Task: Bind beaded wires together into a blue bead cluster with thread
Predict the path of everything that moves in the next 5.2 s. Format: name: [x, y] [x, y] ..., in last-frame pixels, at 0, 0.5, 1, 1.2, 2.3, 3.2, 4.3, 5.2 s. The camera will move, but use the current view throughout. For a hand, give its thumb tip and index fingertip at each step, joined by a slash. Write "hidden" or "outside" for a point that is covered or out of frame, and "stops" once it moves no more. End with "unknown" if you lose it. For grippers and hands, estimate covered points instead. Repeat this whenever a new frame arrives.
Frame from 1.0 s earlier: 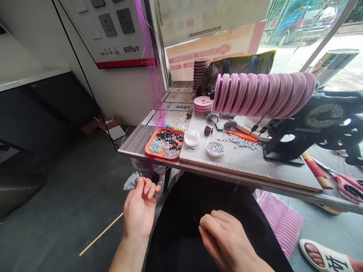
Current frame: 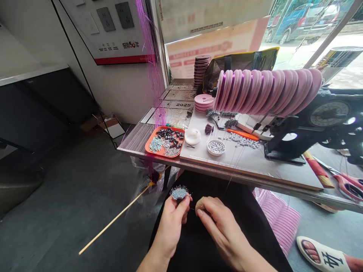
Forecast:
blue bead cluster: [179, 194] [179, 194] [180, 195] [181, 198] [150, 169] [188, 185] [190, 193] [203, 222]
left hand: [191, 195]/[188, 197] [191, 195]/[189, 198] [191, 196]/[189, 198] [193, 199]/[189, 199] [171, 172]/[165, 178] [201, 195]/[199, 192] [198, 197]/[196, 198] [195, 207]/[204, 210]
right hand: [199, 210]/[201, 223] [201, 208]/[203, 222] [201, 208]/[203, 221] [205, 203]/[207, 215] [220, 199]/[218, 208] [215, 202]/[213, 213] [209, 209]/[211, 224] [214, 203]/[214, 217]

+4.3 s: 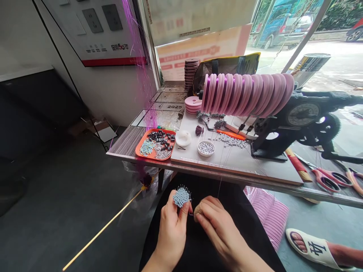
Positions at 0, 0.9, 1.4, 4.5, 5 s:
blue bead cluster: [181, 197] [193, 226] [186, 215] hidden hidden
left hand: [189, 200]/[188, 201] [186, 211]/[194, 214] [183, 207]/[188, 200] unknown
right hand: [199, 212]/[202, 228] [204, 206]/[204, 220] [204, 204]/[203, 215] [350, 168]/[333, 167] [330, 126]/[326, 128]

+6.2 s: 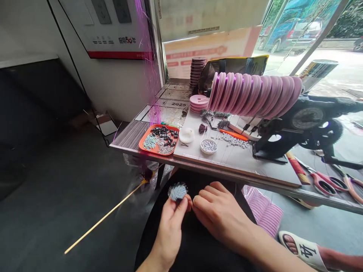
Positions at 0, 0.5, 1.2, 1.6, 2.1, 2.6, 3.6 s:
blue bead cluster: [178, 192] [166, 185] [175, 192] [175, 193] [179, 200] [187, 216] [162, 193]
left hand: [189, 197]/[190, 199] [175, 186]/[175, 190] [186, 196]/[183, 199] [186, 196]/[184, 199] [186, 200]/[185, 207] [185, 206]/[193, 204] [177, 195]/[173, 192]
right hand: [193, 203]/[201, 216] [203, 207]/[197, 211] [199, 207]/[192, 208] [201, 206]/[193, 206] [203, 204]/[195, 204] [203, 200]/[196, 199] [203, 206]/[201, 212]

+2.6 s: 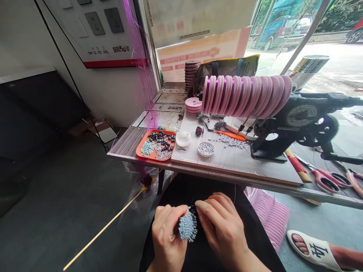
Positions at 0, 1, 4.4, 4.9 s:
blue bead cluster: [187, 225] [160, 202] [141, 181] [158, 138]
left hand: [184, 214]/[192, 212] [175, 204]/[172, 201] [160, 176]/[157, 182] [161, 148]/[156, 146]
right hand: [203, 207]/[195, 207] [202, 213]/[200, 221] unknown

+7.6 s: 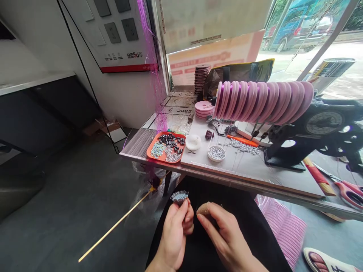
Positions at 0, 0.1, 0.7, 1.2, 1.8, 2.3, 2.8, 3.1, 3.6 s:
blue bead cluster: [180, 197] [180, 198] [182, 200] [186, 203] [189, 205] [185, 203] [189, 205] [186, 203] [183, 208]
left hand: [190, 200]/[189, 209] [190, 200]/[186, 214] [193, 203]/[190, 211] [195, 208]/[192, 212] [197, 210]/[195, 214] [193, 207]/[192, 206] [197, 211]/[195, 207] [194, 207]/[192, 204] [196, 204]/[195, 206]
right hand: [199, 216]/[199, 226] [198, 217]/[199, 228] [197, 217]/[202, 231] [196, 218]/[202, 232] [204, 207]/[205, 217] [201, 207]/[202, 217] [202, 204]/[203, 214] [201, 205]/[203, 217] [201, 208]/[203, 219]

